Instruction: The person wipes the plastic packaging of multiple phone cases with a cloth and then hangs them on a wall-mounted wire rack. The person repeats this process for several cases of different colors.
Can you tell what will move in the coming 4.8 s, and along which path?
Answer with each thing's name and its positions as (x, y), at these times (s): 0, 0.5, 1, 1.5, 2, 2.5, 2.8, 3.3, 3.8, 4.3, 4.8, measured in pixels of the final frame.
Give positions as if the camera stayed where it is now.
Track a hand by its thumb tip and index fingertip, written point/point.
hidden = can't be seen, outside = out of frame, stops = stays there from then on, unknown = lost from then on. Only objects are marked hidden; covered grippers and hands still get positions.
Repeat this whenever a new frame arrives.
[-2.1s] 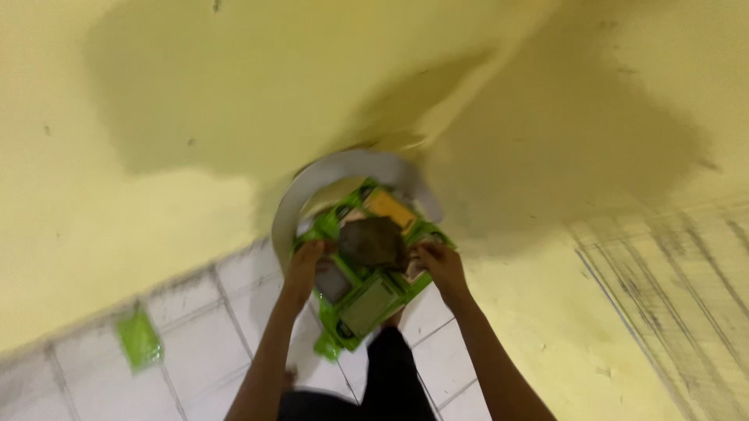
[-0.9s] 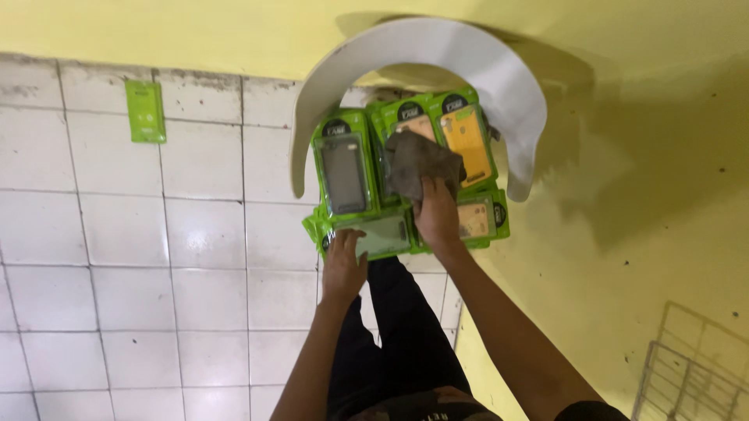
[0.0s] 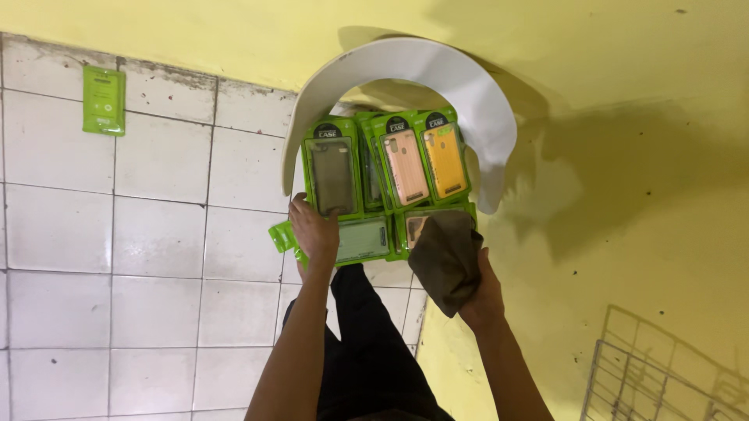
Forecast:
dark gray-brown cloth: (447, 260) (440, 277) (491, 324) outside (573, 381) (514, 345) (502, 320) outside outside (427, 210) (382, 202)
smoky black phone case in green packaging: (332, 173) (335, 199) (437, 357) outside outside (404, 405) outside (341, 400) (326, 329) (347, 294) (334, 296)
left hand: (338, 214)/(303, 199) (334, 220)/(323, 200) (410, 402)/(402, 301) outside/(264, 414) outside/(296, 309) (351, 378)/(410, 332) (393, 414)/(435, 351) outside/(325, 340) (249, 305)/(338, 264) (328, 274)/(334, 256) (318, 277)/(324, 260)
right hand: (484, 252)/(459, 240) (452, 280)/(445, 253) (436, 370)/(508, 332) outside outside/(602, 358) (544, 376)/(514, 318) (527, 403)/(574, 327) outside outside (425, 236)/(445, 216) (383, 240)/(390, 205)

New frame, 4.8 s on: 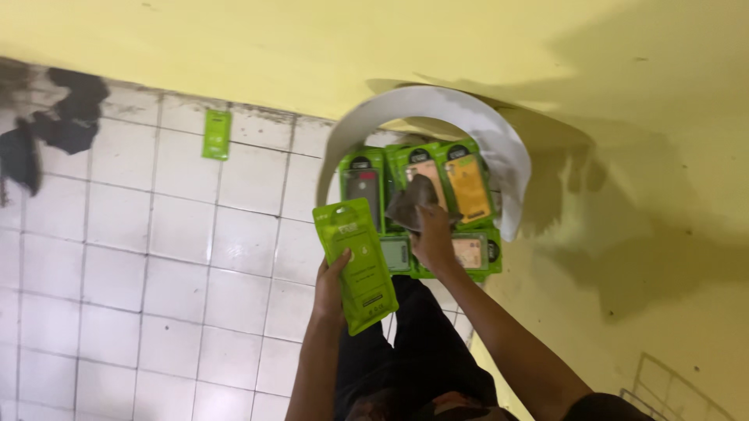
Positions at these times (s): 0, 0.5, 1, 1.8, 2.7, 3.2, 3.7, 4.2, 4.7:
dark gray-brown cloth: (413, 203) (429, 204) stops
smoky black phone case in green packaging: (356, 265) (266, 314) (62, 355) outside hidden hidden hidden hidden hidden
left hand: (347, 252)/(355, 243) (284, 305)/(267, 268) (66, 374)/(14, 345) outside unknown
right hand: (412, 237)/(420, 206) (272, 318)/(281, 284) (100, 315)/(95, 301) outside unknown

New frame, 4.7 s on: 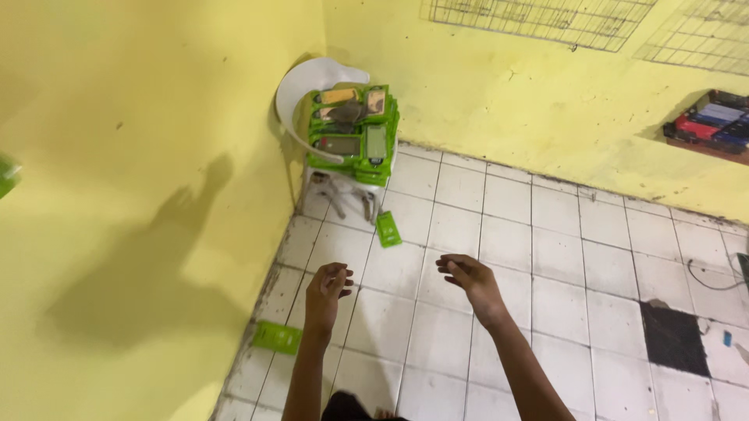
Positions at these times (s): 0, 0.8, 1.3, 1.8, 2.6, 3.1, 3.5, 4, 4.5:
dark gray-brown cloth: (344, 113) (344, 113) (339, 115) (351, 97) (425, 48) (432, 32) outside outside outside
pink and purple patterned phone case in green packaging: (376, 102) (376, 102) (376, 102) (376, 102) (375, 92) (379, 84) outside outside outside
left hand: (343, 273)/(346, 269) (348, 118)/(349, 122) (342, 132)/(341, 137) (364, 134)/(362, 138) (388, 103)/(374, 89) (389, 96)/(377, 90) (407, 5)/(379, 18) outside outside
right hand: (451, 264)/(443, 259) (403, 113)/(399, 111) (360, 123)/(345, 112) (356, 87)/(355, 91) (429, 31)/(421, 45) (444, 15)/(431, 32) outside outside outside

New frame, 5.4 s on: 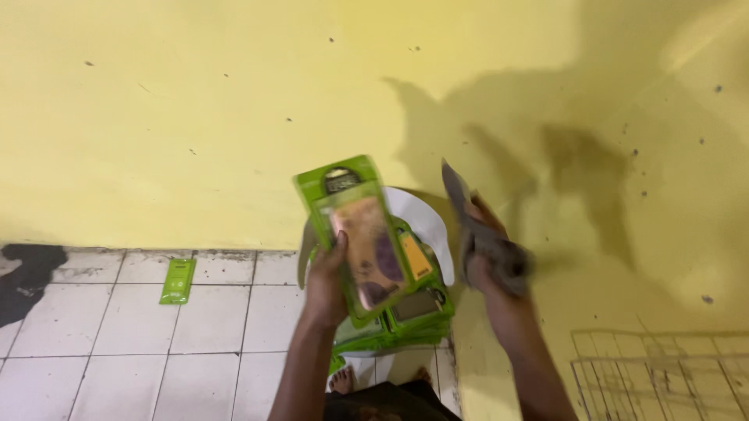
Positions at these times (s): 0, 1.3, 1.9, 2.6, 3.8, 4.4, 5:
dark gray-brown cloth: (486, 240) (413, 299) (382, 296) (393, 313) stops
pink and purple patterned phone case in green packaging: (357, 242) (343, 312) (348, 334) outside outside outside outside
left hand: (341, 238)/(356, 227) (318, 304)/(335, 304) (319, 332)/(332, 329) outside outside outside outside
right hand: (479, 259)/(486, 213) (418, 289)/(421, 289) (384, 304)/(382, 291) (141, 398)/(155, 414) outside outside outside

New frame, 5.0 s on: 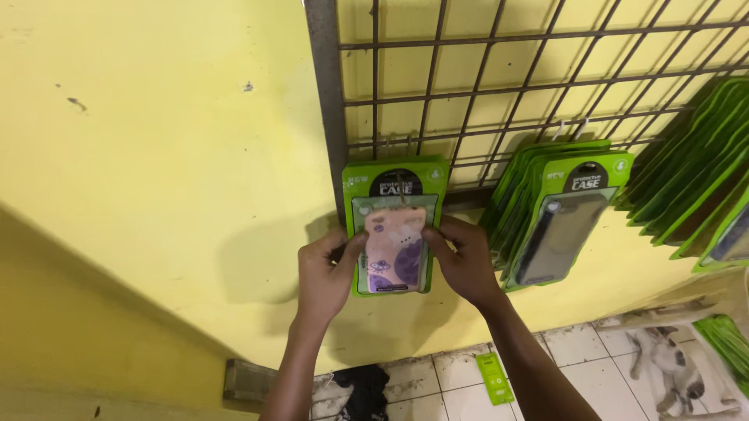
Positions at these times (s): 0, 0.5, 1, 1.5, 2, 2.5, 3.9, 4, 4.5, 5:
pink and purple patterned phone case in green packaging: (394, 232) (415, 221) (415, 221) hidden hidden hidden hidden hidden hidden hidden
left hand: (364, 236)/(354, 255) (347, 256)/(355, 260) outside outside outside outside outside outside outside outside
right hand: (426, 233)/(432, 242) (459, 282)/(458, 264) outside outside outside outside outside outside outside outside

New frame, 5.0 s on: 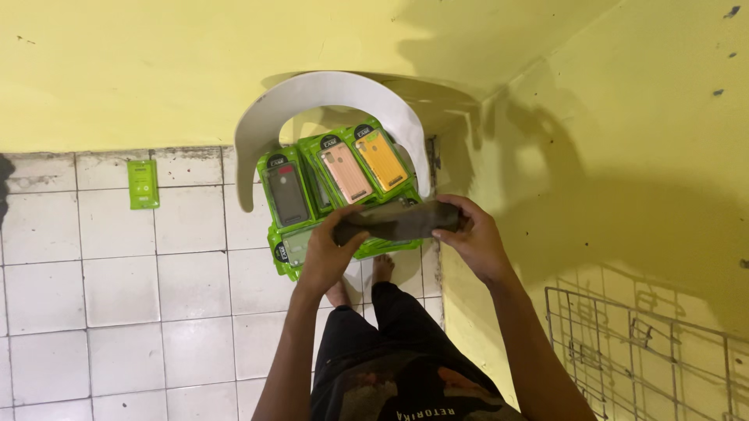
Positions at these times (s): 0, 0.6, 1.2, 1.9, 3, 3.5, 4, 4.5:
dark gray-brown cloth: (398, 221) (396, 237) (422, 252) (430, 230) (264, 266) (364, 230) (374, 186) (439, 114)
plain peach-pink phone case in green packaging: (345, 171) (345, 171) (348, 167) (343, 192) (150, 101) (277, 215) (302, 234) (292, 256)
left hand: (362, 238)/(358, 212) (392, 238)/(401, 228) (353, 190)/(327, 183) (345, 219)/(329, 201) (113, 159)/(151, 114) (235, 233)/(251, 149) (257, 229)/(297, 194) (210, 236)/(289, 203)
right hand: (434, 234)/(438, 200) (399, 266)/(397, 210) (436, 238)/(423, 237) (441, 234)/(427, 227) (266, 340)/(264, 276) (407, 193)/(372, 189) (349, 207)/(362, 166) (345, 203)/(368, 163)

